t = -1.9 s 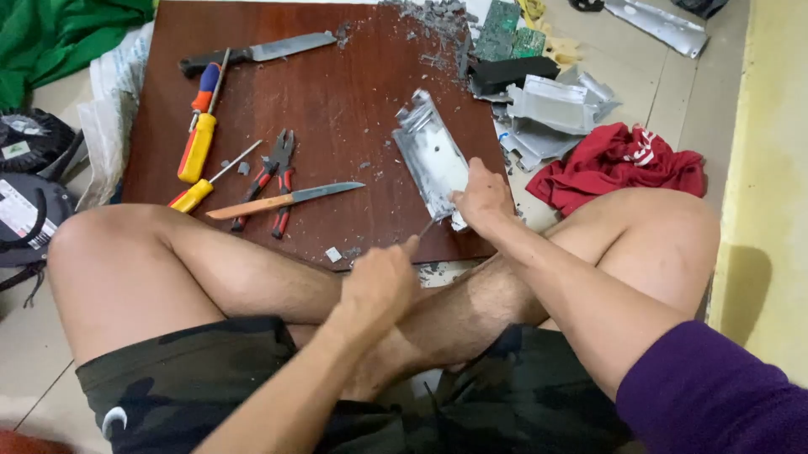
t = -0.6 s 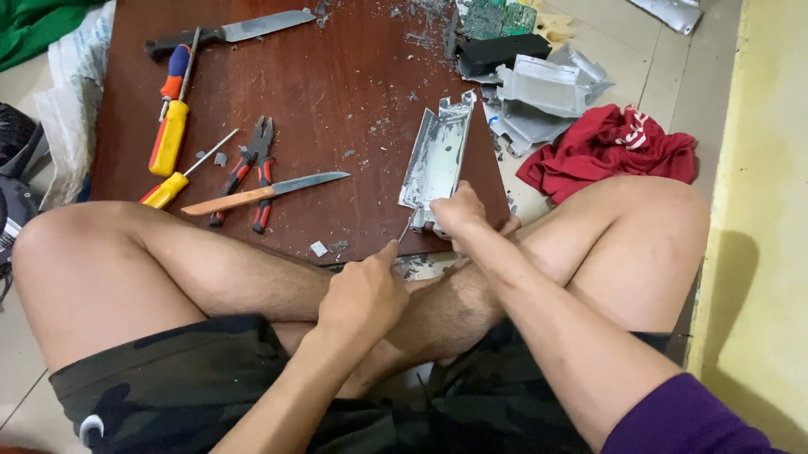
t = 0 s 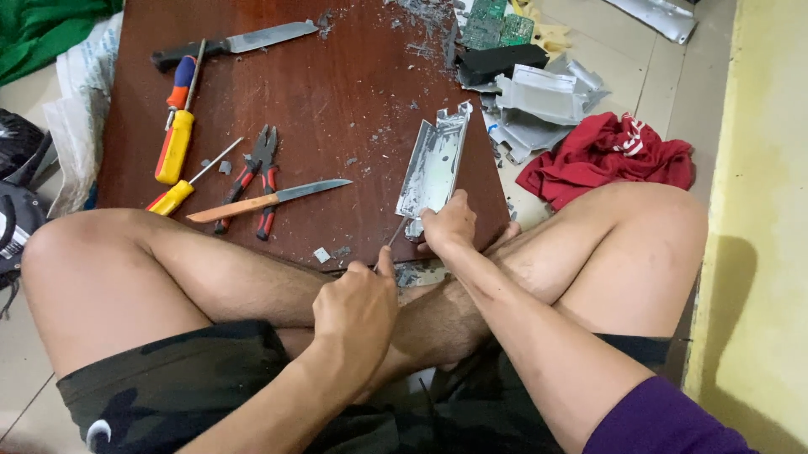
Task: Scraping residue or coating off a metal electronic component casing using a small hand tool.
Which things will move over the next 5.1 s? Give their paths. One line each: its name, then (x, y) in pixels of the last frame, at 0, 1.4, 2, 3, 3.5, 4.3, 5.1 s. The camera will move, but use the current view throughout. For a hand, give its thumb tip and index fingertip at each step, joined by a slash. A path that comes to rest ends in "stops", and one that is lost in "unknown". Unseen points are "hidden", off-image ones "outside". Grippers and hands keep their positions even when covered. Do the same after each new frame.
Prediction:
blue-handled screwdriver: (390, 243) (409, 233) (397, 240) (397, 220) (391, 224) hidden (397, 215)
left hand: (374, 285)/(379, 252) (406, 268)/(400, 236) (388, 284)/(389, 249) (385, 261)/(390, 224) (382, 279)/(382, 234) (406, 223)/(403, 205) (398, 264)/(390, 228)
right hand: (419, 215)/(444, 207) (429, 205)/(454, 198) (431, 208)/(452, 200) (434, 205)/(455, 197) (426, 207)/(445, 199) (443, 188)/(436, 199) (428, 217)/(439, 214)

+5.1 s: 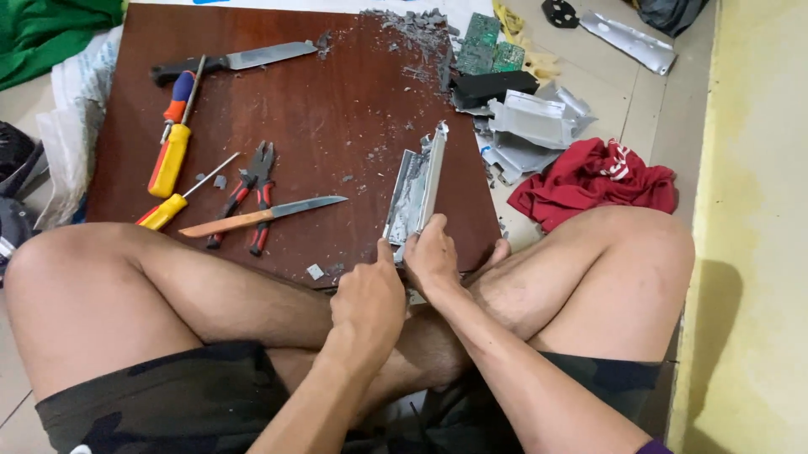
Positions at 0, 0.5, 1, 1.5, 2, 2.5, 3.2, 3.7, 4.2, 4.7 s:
silver metal casing: (418, 190) (412, 196) (402, 198) (404, 193) (408, 191) (406, 198) (403, 205) stops
blue-handled screwdriver: (385, 236) (379, 245) (367, 239) (369, 238) (381, 216) (373, 234) (359, 281) (354, 285) (354, 291) (354, 293)
left hand: (386, 285)/(378, 248) (373, 291)/(373, 259) (361, 288)/(362, 249) (372, 287)/(367, 245) (379, 254)/(380, 228) (368, 282)/(371, 247) (335, 330)/(344, 283) (328, 341)/(342, 284) (327, 338)/(340, 286) (331, 351)/(341, 296)
right hand: (417, 237)/(427, 234) (412, 241)/(425, 236) (408, 204)/(440, 170) (403, 213)/(444, 170) (409, 215)/(439, 173) (404, 219)/(441, 178) (406, 225)/(429, 194) stops

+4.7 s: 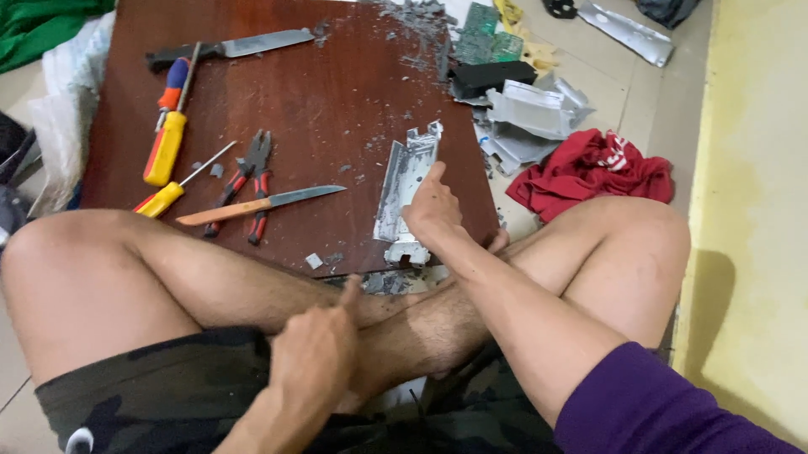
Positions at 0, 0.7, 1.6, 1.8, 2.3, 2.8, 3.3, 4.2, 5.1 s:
silver metal casing: (407, 190) (407, 189) (406, 189) (405, 188) (403, 192) (407, 178) (377, 180) (368, 179) (362, 180)
blue-handled screwdriver: (360, 272) (356, 282) (359, 280) (354, 277) (357, 273) (320, 249) (358, 252) (363, 250) (375, 243)
left hand: (337, 327)/(346, 276) (344, 331)/(346, 290) (350, 327)/(352, 289) (344, 325)/(347, 287) (352, 300)/(348, 279) (308, 262)/(324, 251) (320, 274)/(354, 261) (315, 267)/(358, 256) (330, 263)/(352, 258)
right hand: (410, 210)/(435, 179) (410, 208)/(435, 178) (409, 207)/(433, 177) (408, 207)/(432, 178) (405, 210)/(435, 171) (426, 211)/(432, 198) (412, 221)/(419, 187) (413, 215)/(409, 186) (408, 212)/(405, 185)

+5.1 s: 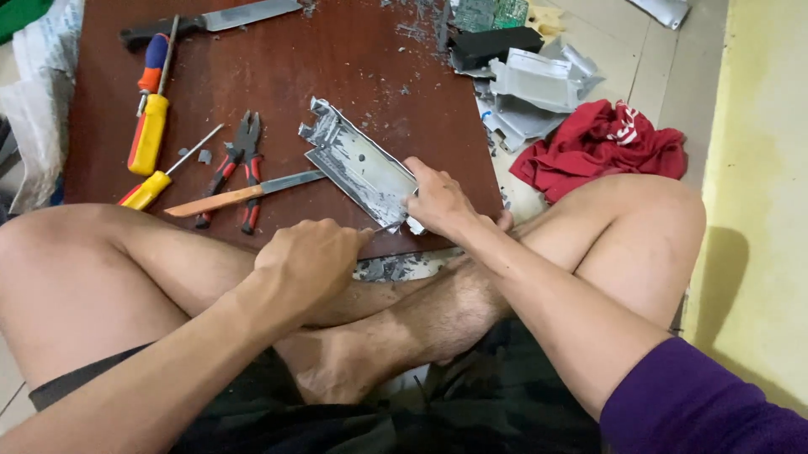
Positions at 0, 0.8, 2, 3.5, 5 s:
silver metal casing: (361, 166) (367, 169) (372, 169) (373, 163) (425, 162)
blue-handled screwdriver: (376, 231) (374, 234) (372, 241) (377, 241) (280, 162)
wooden-handled knife: (252, 192) (252, 192) (252, 192) (252, 192) (243, 159)
left hand: (331, 252)/(353, 246) (348, 255)/(345, 253) (343, 258)/(353, 254) (333, 278)/(367, 243) (264, 182)/(264, 172)
right hand: (409, 199)/(405, 171) (408, 200)/(406, 175) (414, 200)/(413, 175) (415, 197)/(415, 169) (439, 206)/(455, 188)

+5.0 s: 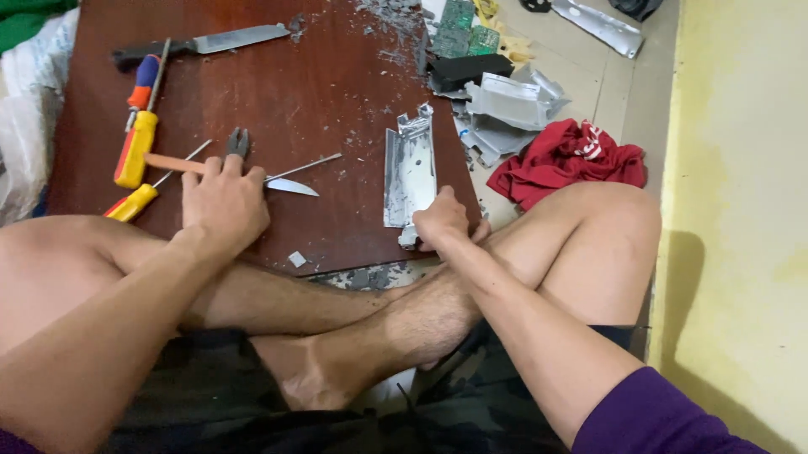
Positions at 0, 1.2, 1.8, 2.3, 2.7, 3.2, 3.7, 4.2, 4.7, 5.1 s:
silver metal casing: (412, 174) (385, 180) (372, 186) (367, 188) stops
wooden-handled knife: (231, 174) (223, 192) (292, 243) (290, 241) (291, 242) (300, 251) (298, 244) (285, 249) (279, 246) (253, 211)
left hand: (252, 196)/(252, 186) (288, 165)/(270, 165) (329, 234)/(323, 240) (330, 230)/(318, 235) (329, 233)/(324, 237) (332, 239)/(330, 249) (332, 234)/(326, 246) (333, 236)/(315, 240) (326, 237)/(318, 242) (315, 198)/(304, 206)
right hand: (427, 216)/(442, 199) (407, 219)/(421, 203) (403, 223)/(416, 203) (399, 223)/(413, 201) (399, 223)/(415, 198) (398, 223)/(412, 200) (394, 223)/(407, 208) (396, 220)/(410, 198) (396, 219)/(407, 205) (398, 220)/(411, 204)

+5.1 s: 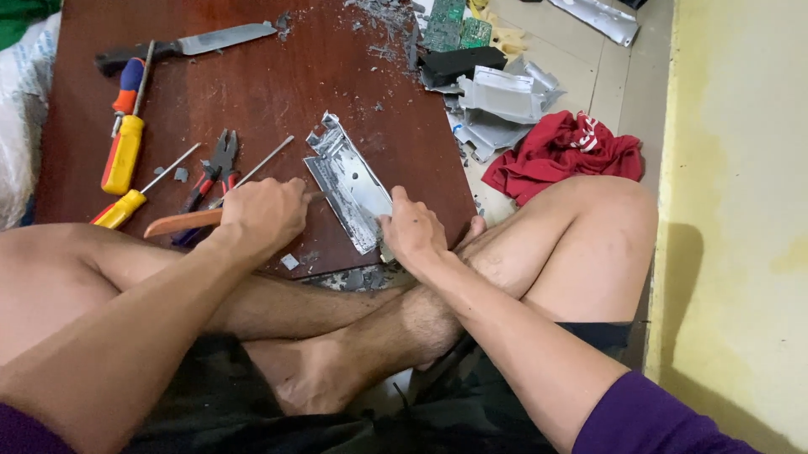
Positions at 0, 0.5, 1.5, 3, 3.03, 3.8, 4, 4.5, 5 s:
wooden-handled knife: (232, 213) (244, 231) (245, 218) (244, 227) (242, 228) (250, 228) (250, 227) (252, 229) (252, 237)
left hand: (299, 197)/(289, 205) (320, 214)/(298, 218) (317, 197)/(300, 203) (312, 210)/(293, 219) (314, 211)/(293, 219) (296, 213)/(294, 223) (294, 212)/(294, 218) (312, 213)/(298, 221) (312, 220)/(300, 226)

